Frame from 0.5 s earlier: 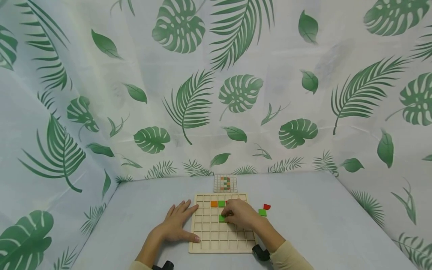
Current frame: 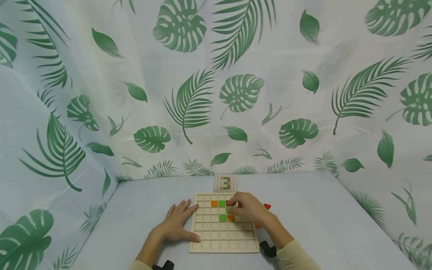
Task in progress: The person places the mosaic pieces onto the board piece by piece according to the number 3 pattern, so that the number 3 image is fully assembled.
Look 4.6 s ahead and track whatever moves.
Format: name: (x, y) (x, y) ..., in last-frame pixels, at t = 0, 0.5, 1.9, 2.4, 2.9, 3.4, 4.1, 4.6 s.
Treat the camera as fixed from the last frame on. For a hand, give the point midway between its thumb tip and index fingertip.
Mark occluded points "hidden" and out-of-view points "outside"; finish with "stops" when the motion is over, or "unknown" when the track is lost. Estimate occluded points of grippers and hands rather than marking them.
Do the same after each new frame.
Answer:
green square tile: hidden (256, 215) (255, 214) (255, 206) (243, 205) (233, 218) (231, 225) (231, 224)
right hand: (235, 207) (253, 198) (261, 214) (259, 205) (250, 203) (240, 215) (237, 222) (237, 223)

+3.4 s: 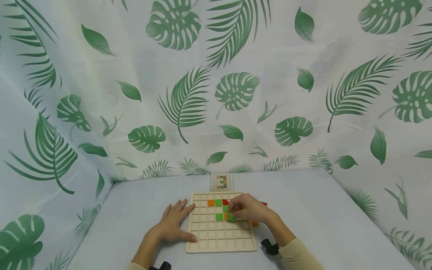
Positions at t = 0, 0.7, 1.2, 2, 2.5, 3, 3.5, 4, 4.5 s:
right hand: (237, 214) (234, 221) (234, 222) (234, 223) (234, 223) (235, 215) (244, 206) (254, 202) (259, 203)

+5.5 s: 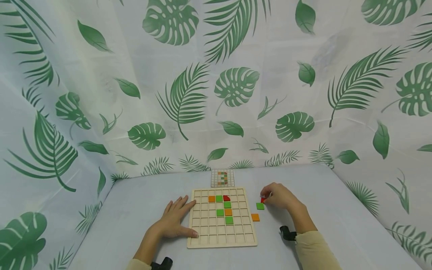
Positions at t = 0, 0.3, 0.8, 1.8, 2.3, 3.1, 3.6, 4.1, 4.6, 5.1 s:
red quarter-circle tile: (263, 200) (263, 200) (261, 193) (241, 201) (234, 210) (229, 226) stops
right hand: (270, 200) (270, 201) (268, 195) (249, 200) (241, 208) (237, 223) (237, 227) stops

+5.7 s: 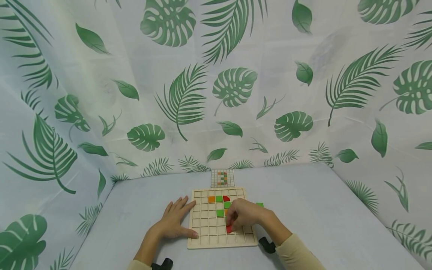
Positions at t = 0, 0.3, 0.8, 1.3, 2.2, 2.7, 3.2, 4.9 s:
green square tile: (260, 205) (260, 205) (260, 205) (260, 205) (260, 205) (259, 206) (259, 207) (241, 203)
right hand: (237, 228) (236, 222) (242, 203) (251, 197) (262, 201) (265, 207) (266, 208) (246, 201)

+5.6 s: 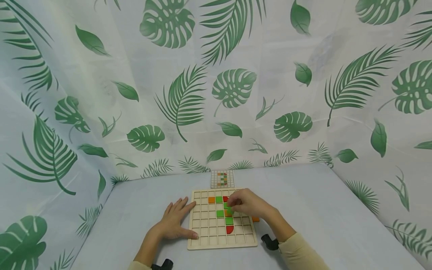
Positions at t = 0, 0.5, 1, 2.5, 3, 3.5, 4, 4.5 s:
green square tile: (230, 211) (225, 216) (223, 221) (221, 230) stops
right hand: (236, 208) (231, 214) (229, 219) (228, 227) (229, 230) (229, 230) (232, 217) (239, 208)

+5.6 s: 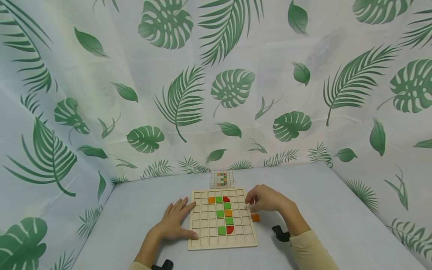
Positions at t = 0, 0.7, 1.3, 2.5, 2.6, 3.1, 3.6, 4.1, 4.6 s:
orange square tile: (255, 218) (255, 218) (254, 218) (254, 215) (254, 214) (244, 204) (238, 204) (228, 208) (223, 209)
right hand: (255, 208) (261, 214) (262, 217) (262, 215) (261, 214) (249, 205) (242, 204) (233, 206) (228, 207)

